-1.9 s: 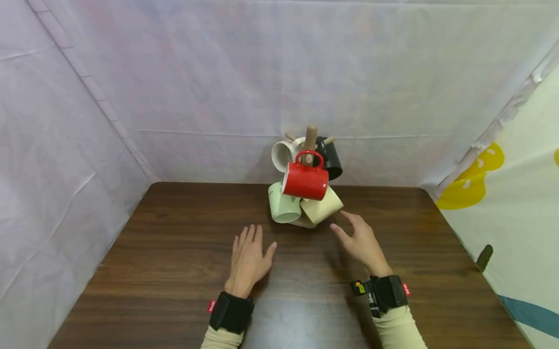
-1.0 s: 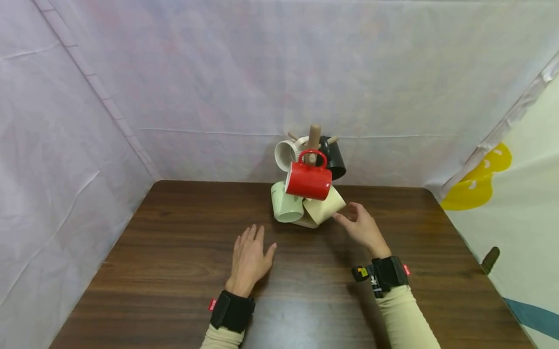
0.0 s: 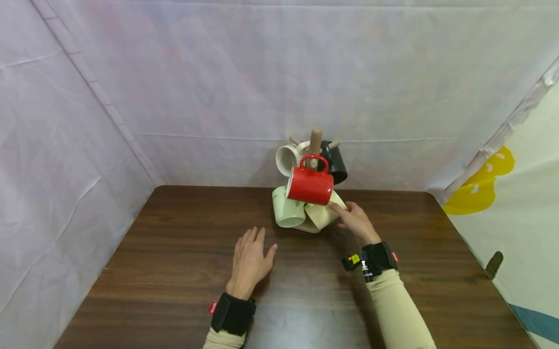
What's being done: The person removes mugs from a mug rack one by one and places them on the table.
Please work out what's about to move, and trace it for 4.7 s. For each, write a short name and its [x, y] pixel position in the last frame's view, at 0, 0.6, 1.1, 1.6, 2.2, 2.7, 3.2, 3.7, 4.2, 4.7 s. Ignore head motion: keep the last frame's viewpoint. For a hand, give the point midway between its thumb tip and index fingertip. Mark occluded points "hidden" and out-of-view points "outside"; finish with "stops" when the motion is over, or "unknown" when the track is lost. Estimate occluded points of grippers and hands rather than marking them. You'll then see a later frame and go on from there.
pale yellow mug: [325, 212] [325, 212] [326, 213] [329, 212] [334, 212] [339, 212] [345, 215] [345, 221] [338, 231] [332, 234]
right hand: [336, 202] [327, 202] [327, 204] [330, 204] [337, 206] [342, 206] [348, 208] [351, 212] [343, 219] [336, 223]

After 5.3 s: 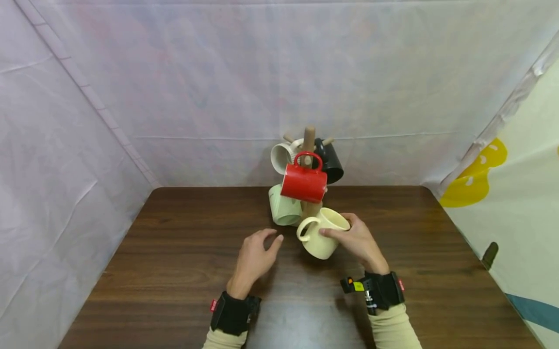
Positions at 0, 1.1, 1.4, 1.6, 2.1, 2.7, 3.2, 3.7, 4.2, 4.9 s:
pale yellow mug: [324, 234] [316, 241] [314, 242] [312, 242] [308, 243] [305, 244] [305, 245] [303, 244] [302, 243] [290, 242]
left hand: [278, 233] [285, 235] [288, 236] [290, 238] [291, 240] [289, 243] [286, 243] [283, 244] [282, 242] [267, 241]
right hand: [327, 222] [314, 230] [312, 231] [309, 232] [304, 234] [302, 234] [301, 235] [300, 235] stops

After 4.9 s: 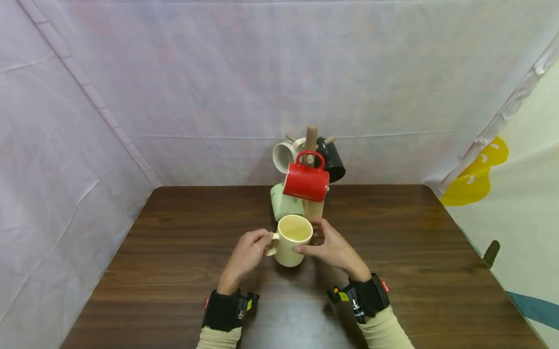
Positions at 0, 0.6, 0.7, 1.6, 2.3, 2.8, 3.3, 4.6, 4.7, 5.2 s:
pale yellow mug: [293, 240] [276, 235] [272, 235] [225, 229] [209, 230] [196, 230] [184, 230] [159, 235] stops
left hand: [269, 240] [251, 237] [247, 237] [200, 238] [186, 239] [174, 240] [163, 242] [144, 251] stops

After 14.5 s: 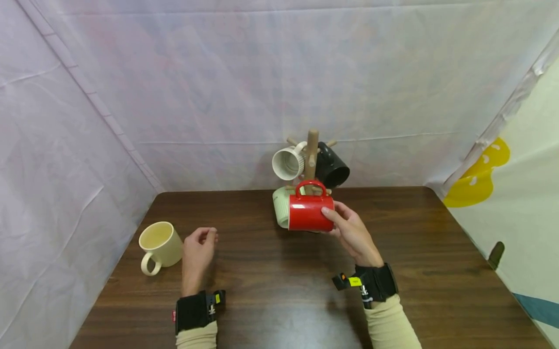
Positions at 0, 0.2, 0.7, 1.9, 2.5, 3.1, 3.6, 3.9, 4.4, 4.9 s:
red mug: [311, 213] [313, 213] [315, 213] [315, 219] [314, 224] [312, 231] [312, 236] [310, 239] [309, 241] [307, 246]
left hand: [214, 229] [214, 229] [216, 229] [229, 227] [236, 225] [255, 220] [268, 221] [273, 221] [280, 221] [285, 224]
right hand: [320, 205] [322, 205] [325, 205] [325, 209] [324, 211] [321, 217] [319, 220] [317, 222] [314, 225] [310, 229]

